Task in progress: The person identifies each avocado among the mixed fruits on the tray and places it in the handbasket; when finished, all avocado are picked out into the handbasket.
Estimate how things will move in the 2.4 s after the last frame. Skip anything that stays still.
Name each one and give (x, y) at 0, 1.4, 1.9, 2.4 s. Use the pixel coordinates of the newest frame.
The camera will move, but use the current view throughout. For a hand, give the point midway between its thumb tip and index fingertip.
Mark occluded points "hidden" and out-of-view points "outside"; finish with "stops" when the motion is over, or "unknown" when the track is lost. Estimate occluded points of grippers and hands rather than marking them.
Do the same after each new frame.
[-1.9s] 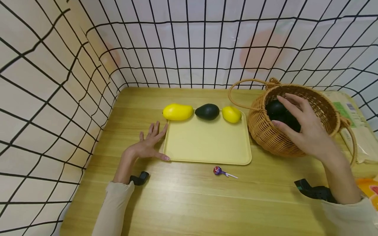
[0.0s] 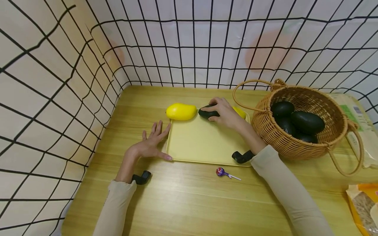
dark green avocado: (210, 112) (294, 102) (307, 104) (289, 110)
right hand: (208, 114) (292, 101) (304, 103) (299, 105)

